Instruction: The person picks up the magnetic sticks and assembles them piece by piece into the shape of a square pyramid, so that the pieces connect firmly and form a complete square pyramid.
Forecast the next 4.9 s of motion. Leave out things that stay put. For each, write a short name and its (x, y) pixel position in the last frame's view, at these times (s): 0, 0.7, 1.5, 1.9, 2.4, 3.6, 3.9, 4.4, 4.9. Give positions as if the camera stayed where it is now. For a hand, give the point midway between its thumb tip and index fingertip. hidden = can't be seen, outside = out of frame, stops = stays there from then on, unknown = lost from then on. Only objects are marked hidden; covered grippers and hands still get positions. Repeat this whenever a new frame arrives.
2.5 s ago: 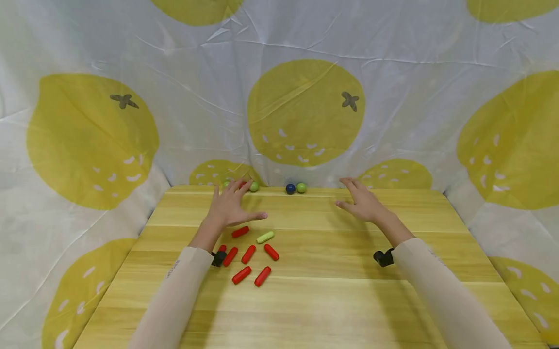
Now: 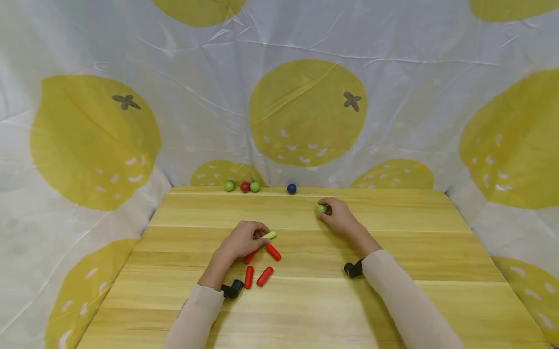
light green magnetic stick: (269, 236) (271, 232) (295, 239) (296, 240) (301, 242) (307, 242) stops
green magnetic ball: (321, 208) (322, 230) (309, 236) (310, 240) (315, 242) (322, 244) stops
left hand: (263, 238) (267, 235) (289, 241) (291, 242) (297, 243) (286, 191) (288, 190) (288, 193) (289, 199)
right hand: (312, 208) (314, 230) (302, 238) (301, 241) (299, 245) (304, 246) stops

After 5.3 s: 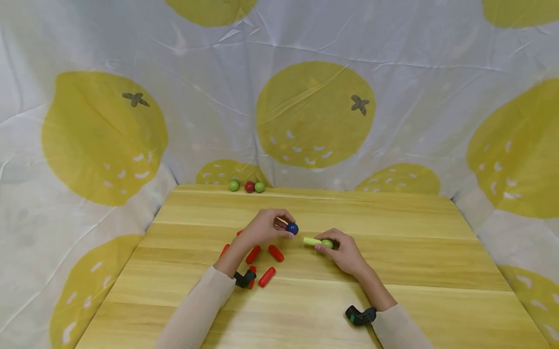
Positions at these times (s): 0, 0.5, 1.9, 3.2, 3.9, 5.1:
light green magnetic stick: (312, 241) (309, 244) (322, 259) (318, 262) (317, 265) (319, 268)
green magnetic ball: (327, 244) (325, 246) (329, 274) (319, 280) (318, 282) (320, 285)
blue magnetic ball: (293, 229) (294, 242) (315, 241) (318, 244) (316, 246) (320, 248)
red magnetic stick: (276, 253) (276, 253) (276, 253) (295, 243) (302, 245) (303, 246)
left hand: (289, 231) (290, 246) (281, 244) (287, 246) (294, 248) (262, 211)

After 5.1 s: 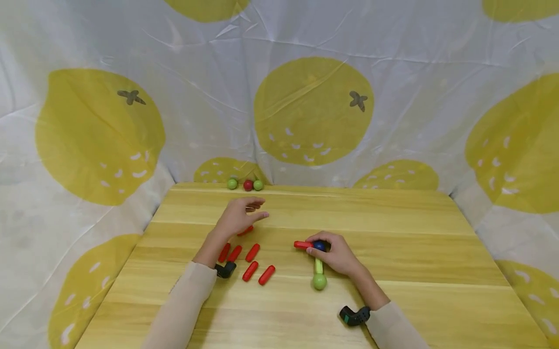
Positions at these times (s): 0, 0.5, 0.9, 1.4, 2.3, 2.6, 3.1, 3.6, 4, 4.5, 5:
light green magnetic stick: (319, 266) (319, 266) (319, 266) (320, 266) (321, 265) (322, 265) (323, 266) (322, 277) (321, 284) (320, 285) (316, 286)
green magnetic ball: (320, 282) (320, 283) (319, 283) (321, 282) (322, 280) (322, 281) (324, 282) (318, 295) (312, 301) (306, 298) (300, 293)
blue magnetic ball: (320, 246) (319, 247) (319, 247) (319, 246) (320, 244) (321, 245) (322, 244) (324, 262) (328, 269) (332, 274) (332, 278)
red magnetic stick: (303, 244) (302, 245) (302, 245) (304, 245) (303, 243) (305, 244) (306, 245) (307, 252) (315, 261) (321, 262) (324, 263)
green magnetic ball: (232, 183) (232, 183) (232, 185) (228, 192) (263, 220) (280, 236) (290, 244) (296, 248) (301, 249) (310, 246) (316, 245)
left hand: (261, 209) (232, 186) (229, 188) (226, 190) (260, 222) (276, 239) (286, 247) (291, 250) (296, 251) (282, 257) (267, 274)

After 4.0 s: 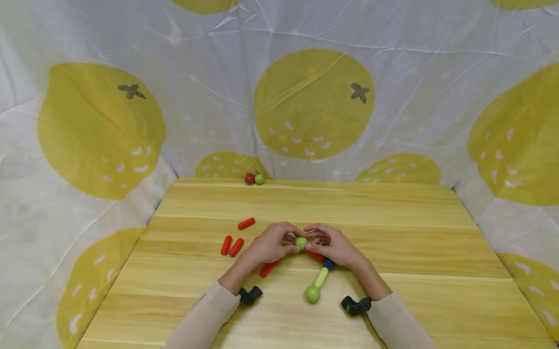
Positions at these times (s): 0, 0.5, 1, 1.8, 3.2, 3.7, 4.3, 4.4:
light green magnetic stick: (321, 277) (320, 278) (316, 279) (305, 278) (298, 279) stops
green magnetic ball: (313, 294) (307, 291) (301, 286) (288, 281) (281, 277) stops
blue magnetic ball: (328, 263) (333, 267) (332, 271) (322, 275) (316, 280) stops
green magnetic ball: (301, 243) (311, 240) (316, 239) (315, 240) (316, 245) stops
red magnetic stick: (268, 269) (268, 269) (269, 267) (296, 241) (302, 243) stops
left hand: (297, 245) (283, 251) (268, 268) (293, 244) (299, 244) (279, 211) (248, 179) (248, 180)

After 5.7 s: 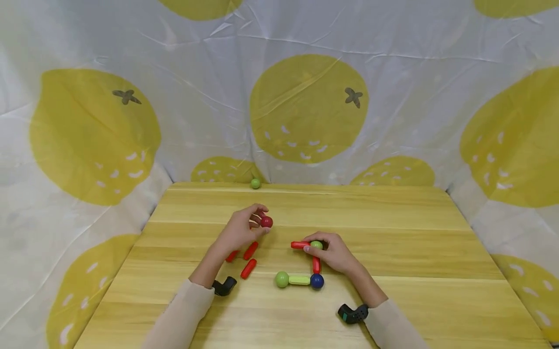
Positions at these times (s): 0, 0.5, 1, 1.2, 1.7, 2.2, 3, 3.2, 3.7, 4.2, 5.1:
blue magnetic ball: (317, 281) (317, 281) (315, 289) (311, 296) (309, 297) (318, 295) (319, 294) (319, 294) (320, 291) stops
red magnetic stick: (317, 265) (316, 265) (317, 271) (316, 278) (319, 281) (324, 277) (324, 276) (324, 276) (324, 274) stops
green magnetic ball: (316, 245) (316, 245) (319, 251) (321, 264) (327, 269) hidden hidden hidden hidden hidden (323, 254)
red magnetic stick: (300, 244) (300, 245) (302, 248) (305, 254) (307, 253) (309, 252) (309, 252) (309, 252) hidden hidden (308, 251)
red magnetic ball: (266, 222) (282, 244) (287, 247) (291, 249) (300, 246) (297, 249) (296, 248) (296, 248) (295, 248) stops
red magnetic stick: (249, 269) (249, 269) (249, 269) (249, 269) (249, 269) (249, 269) (245, 269) (252, 266) (280, 257) (286, 263) (287, 264)
left hand: (262, 222) (279, 248) (285, 250) (288, 252) (288, 250) (254, 253) (245, 267) (251, 264) (276, 252) (283, 257) (284, 252)
right hand: (298, 246) (297, 247) (298, 248) (297, 249) (295, 249) (294, 251) (294, 249) (294, 249) (292, 249) (291, 248) (314, 257)

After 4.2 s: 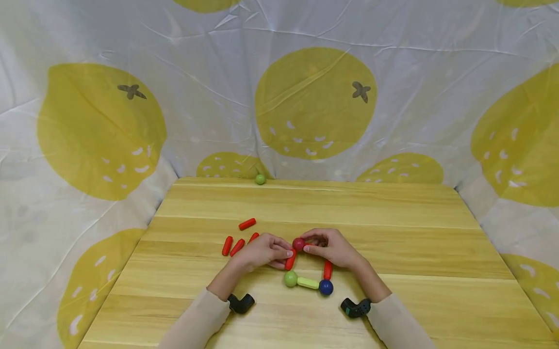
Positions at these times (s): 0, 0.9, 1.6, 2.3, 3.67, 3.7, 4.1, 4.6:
light green magnetic stick: (308, 283) (308, 282) (307, 278) (305, 274) (309, 267) (309, 267) (309, 261) (308, 255)
green magnetic ball: (291, 279) (291, 279) (291, 276) (288, 273) (291, 267) (291, 267) (292, 261) (292, 255)
blue magnetic ball: (326, 287) (326, 285) (325, 281) (322, 275) (326, 268) (326, 267) (326, 261) (324, 255)
red magnetic stick: (328, 269) (328, 268) (325, 263) (323, 258) (325, 251) (325, 251) (325, 246) (323, 240)
green magnetic ball: hidden (328, 251) (328, 248) (323, 243) (324, 237) (324, 236) (324, 232) (323, 227)
red magnetic stick: hidden (313, 248) (311, 245) (307, 242) (309, 236) (309, 235) (309, 231) (308, 227)
red magnetic ball: (299, 244) (296, 244) (295, 242) (291, 241) (293, 235) (293, 234) (294, 230) (293, 226)
red magnetic stick: (291, 260) (292, 261) (292, 257) (289, 256) (292, 250) (292, 250) (293, 245) (293, 239)
red magnetic stick: (254, 238) (254, 238) (254, 238) (254, 238) (254, 236) (255, 236) (263, 229) (285, 236)
left hand: (287, 254) (289, 249) (288, 247) (285, 246) (254, 240) (254, 240) (262, 233) (280, 235)
right hand: (296, 245) (319, 255) (303, 283) (316, 266) (318, 255) (319, 255) (319, 248) (318, 242)

